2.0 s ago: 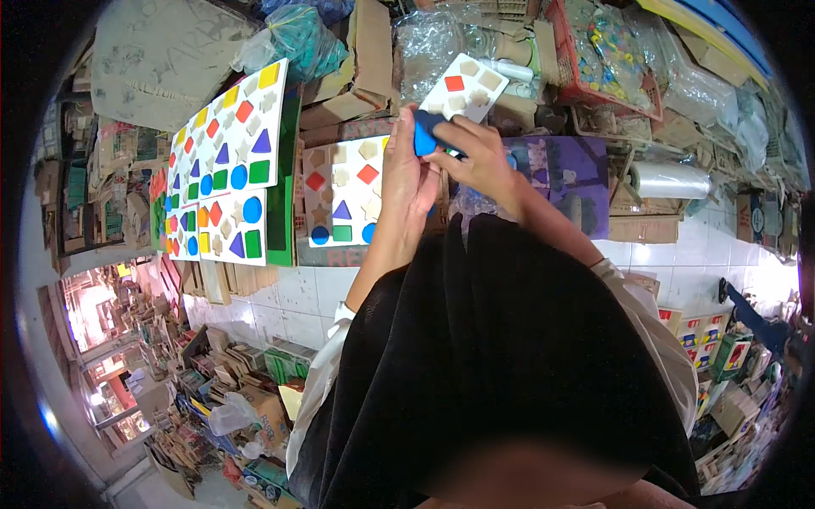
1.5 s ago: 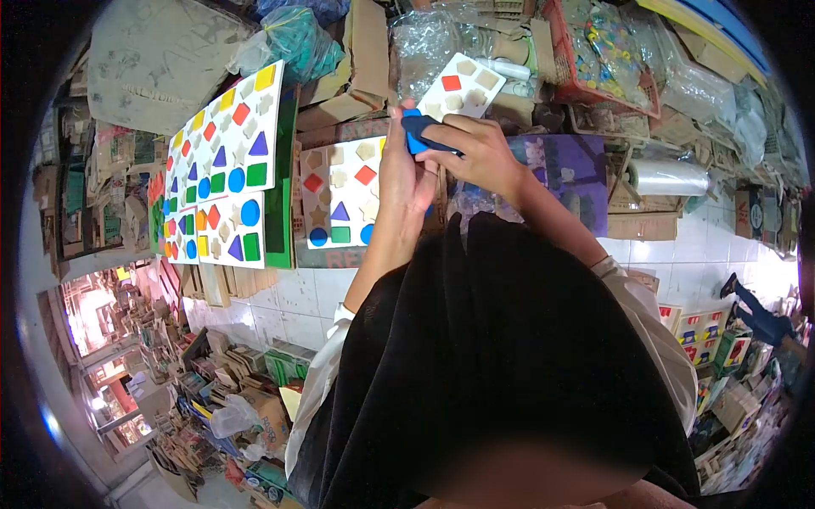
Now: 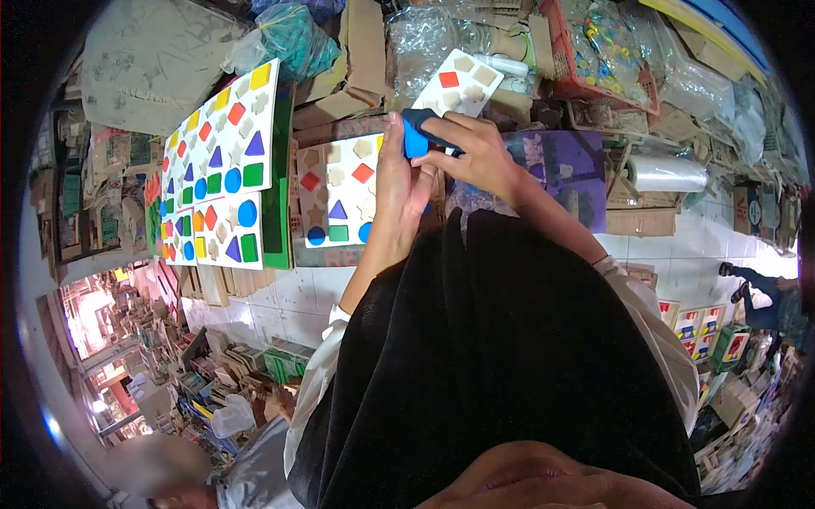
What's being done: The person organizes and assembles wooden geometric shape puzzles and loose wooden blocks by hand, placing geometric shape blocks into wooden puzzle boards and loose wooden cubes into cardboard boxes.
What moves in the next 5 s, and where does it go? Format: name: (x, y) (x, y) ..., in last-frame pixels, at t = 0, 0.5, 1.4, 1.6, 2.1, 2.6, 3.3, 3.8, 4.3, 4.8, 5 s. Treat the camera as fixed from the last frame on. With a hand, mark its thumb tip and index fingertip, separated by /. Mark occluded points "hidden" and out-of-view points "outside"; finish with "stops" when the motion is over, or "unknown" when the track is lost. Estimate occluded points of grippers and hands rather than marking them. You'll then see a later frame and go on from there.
blue round wooden block: (414, 137) (418, 138) (401, 132) (388, 140) (384, 139) (382, 142) (504, 198) hidden hidden hidden hidden
dark navy cloth: (427, 126) (429, 128) (500, 133) (537, 130) (541, 126) (530, 126) (490, 127) (494, 120) (506, 111) (500, 153) (528, 183)
left hand: (386, 117)/(409, 112) (395, 123)/(418, 119) (373, 124)/(394, 112) (362, 123)/(379, 114) (355, 125)/(376, 118) (357, 130)/(372, 118) (516, 216)/(510, 190) (504, 183)/(512, 199) (517, 190)/(523, 188) (513, 208)/(532, 204) (522, 240)/(536, 238)
right hand: (427, 160)/(426, 123) (427, 159)/(423, 124) (485, 131)/(499, 124) (519, 130)/(530, 125) (531, 121)/(539, 118) (517, 126)/(522, 116) (479, 136)/(482, 123) (479, 120)/(487, 112) (490, 105)/(495, 102) (506, 121)/(511, 116) (545, 162)/(549, 152)

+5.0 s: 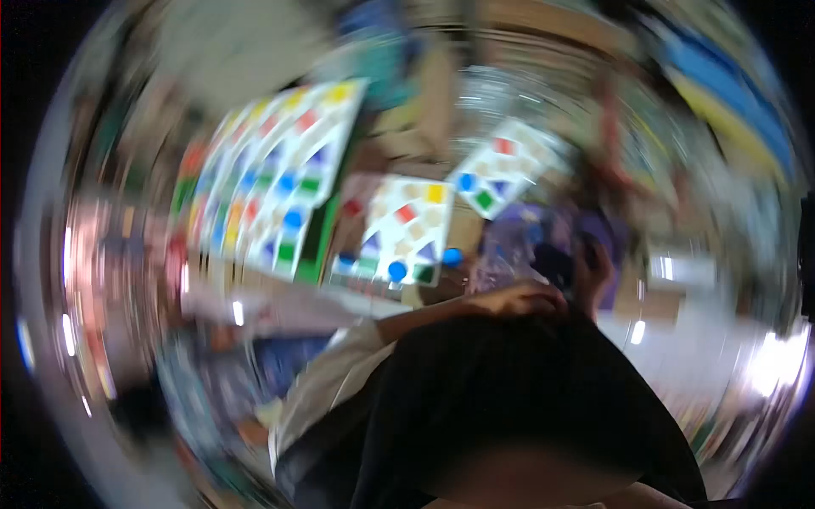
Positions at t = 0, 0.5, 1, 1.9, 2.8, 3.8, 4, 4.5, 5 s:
blue round wooden block: hidden (457, 409) hidden hidden outside hidden hidden outside outside
dark navy cloth: (560, 262) (497, 405) (477, 471) outside outside outside outside outside outside
left hand: (550, 312)/(561, 312) (464, 411)/(464, 414) (457, 481)/(449, 478) outside outside (508, 508)/(507, 504) (518, 507)/(517, 504) outside outside
right hand: (579, 247)/(584, 239) (488, 403)/(499, 405) (468, 467)/(481, 471) (509, 508)/outside outside outside outside outside outside

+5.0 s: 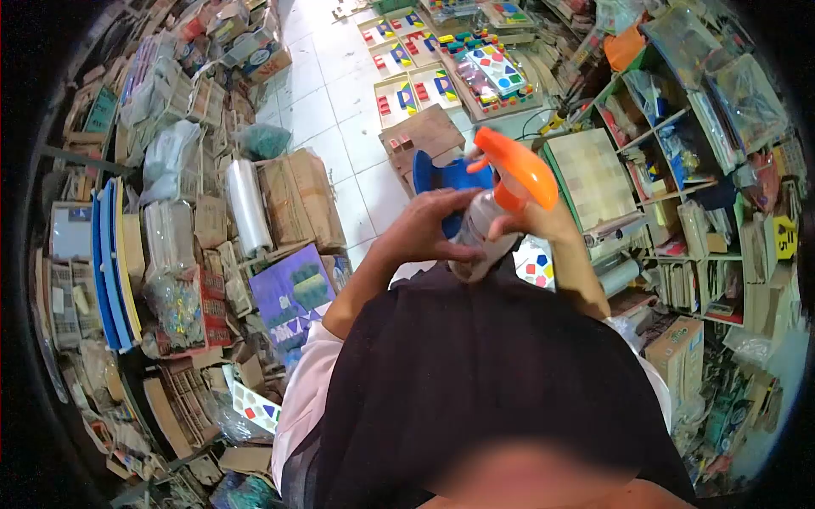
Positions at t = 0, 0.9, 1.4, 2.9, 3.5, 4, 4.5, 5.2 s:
blue round wooden block: (395, 178) (304, 372) (316, 433) (310, 412) (325, 433) (352, 490) outside outside
dark navy cloth: (537, 120) (308, 330) hidden (242, 308) (243, 315) (347, 479) outside outside
spray bottle with orange trigger: (497, 210) (325, 344) (327, 408) (255, 318) stops
left hand: (478, 254)/(486, 193) (321, 368)/(285, 369) (334, 427)/(298, 439) (308, 411)/(312, 416) (326, 429)/(322, 437) (354, 479)/(348, 493) (387, 502)/outside outside
right hand: (481, 234)/(480, 145) (344, 343)/(315, 343) (341, 412)/(317, 413) (255, 323)/(246, 311) (250, 323)/(239, 314) (347, 464)/(346, 484) (374, 490)/outside (383, 498)/outside

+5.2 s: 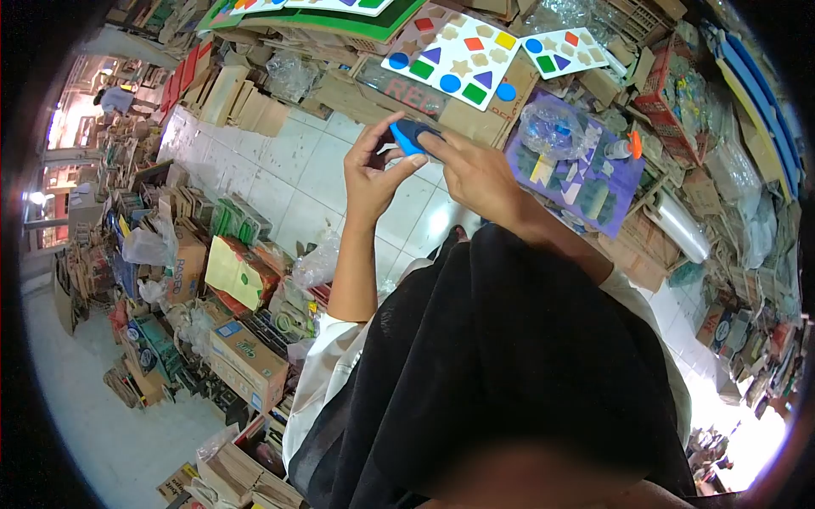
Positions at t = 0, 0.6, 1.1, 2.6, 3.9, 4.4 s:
blue round wooden block: (406, 139) (402, 138) (403, 137) (374, 133) (425, 19) (386, 2)
dark navy cloth: (422, 134) (412, 153) (424, 135) (390, 145) (439, 32) (398, 1)
left hand: (423, 159)/(403, 117) (384, 133)/(400, 126) (392, 143)/(393, 127) (361, 133)/(370, 115) (419, 14)/(425, 9) outside
right hand: (450, 166)/(419, 140) (442, 173)/(409, 163) (434, 169)/(423, 134) (418, 178)/(393, 147) (460, 57)/(449, 26) (408, 30)/(393, 4)

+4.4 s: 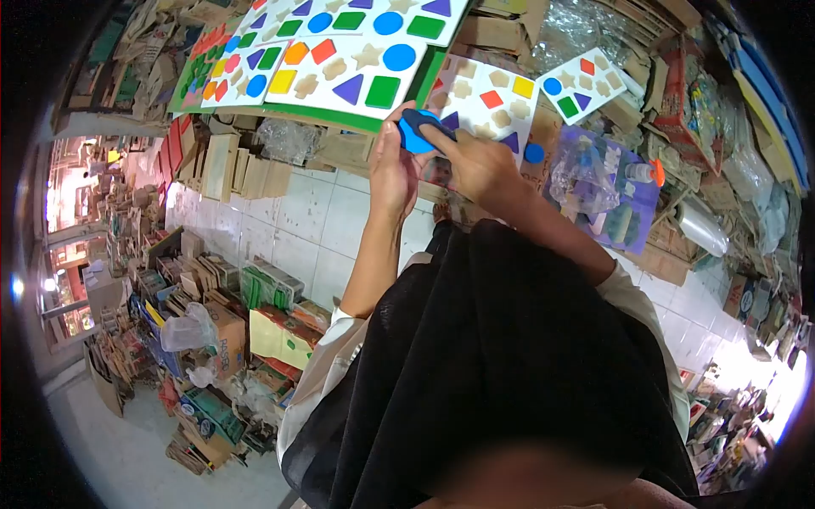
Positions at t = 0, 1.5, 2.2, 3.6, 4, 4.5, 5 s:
blue round wooden block: (416, 132) (248, 42) (269, 32) stops
dark navy cloth: (430, 125) (490, 130) (563, 177) hidden hidden hidden (578, 53)
left hand: (379, 121)/(411, 106) (260, 40)/(241, 38) (253, 15)/(254, 10) (550, 170)/(547, 170) (586, 172)/(585, 165) (582, 115)/(594, 96) (561, 38)/(572, 24)
right hand: (452, 168)/(427, 135) (494, 129)/(510, 85) (573, 175)/(605, 150) (623, 279)/(638, 264) (618, 216)/(627, 193) (573, 109)/(583, 74) (561, 73)/(575, 37)

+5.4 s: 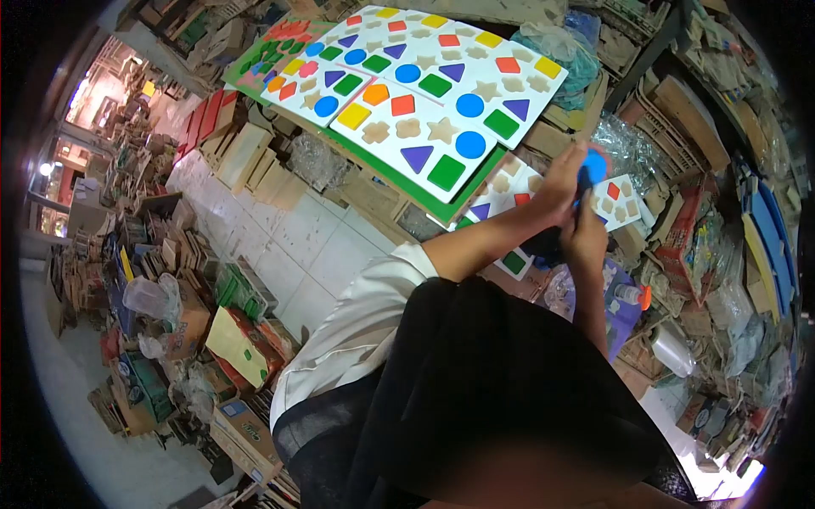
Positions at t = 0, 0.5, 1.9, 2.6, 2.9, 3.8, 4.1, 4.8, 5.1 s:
dark navy cloth: (581, 191) (574, 203) (558, 329) (590, 327) (598, 309) (601, 321) (613, 293) (612, 290) (598, 308)
clear plastic bag: (563, 293) hidden (576, 288) (570, 286) (575, 283) (570, 278) (572, 262) (577, 267) (575, 273)
blue round wooden block: (593, 167) (585, 179) (555, 322) (585, 321) (585, 308) hidden hidden hidden hidden
left hand: (580, 148)/(598, 151) (571, 158)/(589, 168) (571, 299)/(573, 293) (569, 291)/(577, 284) (575, 295)/(583, 280) (593, 288)/(575, 272) (573, 277)/(568, 273) (594, 289)/(594, 284) (558, 309)/(542, 318)
right hand: (575, 212)/(589, 181) (557, 214)/(579, 186) (561, 319)/(563, 317) (592, 319)/(588, 316) (597, 306)/(591, 305) (600, 305)/(611, 321) (626, 277)/(625, 280) (617, 273)/(624, 271) (602, 290)/(618, 289)

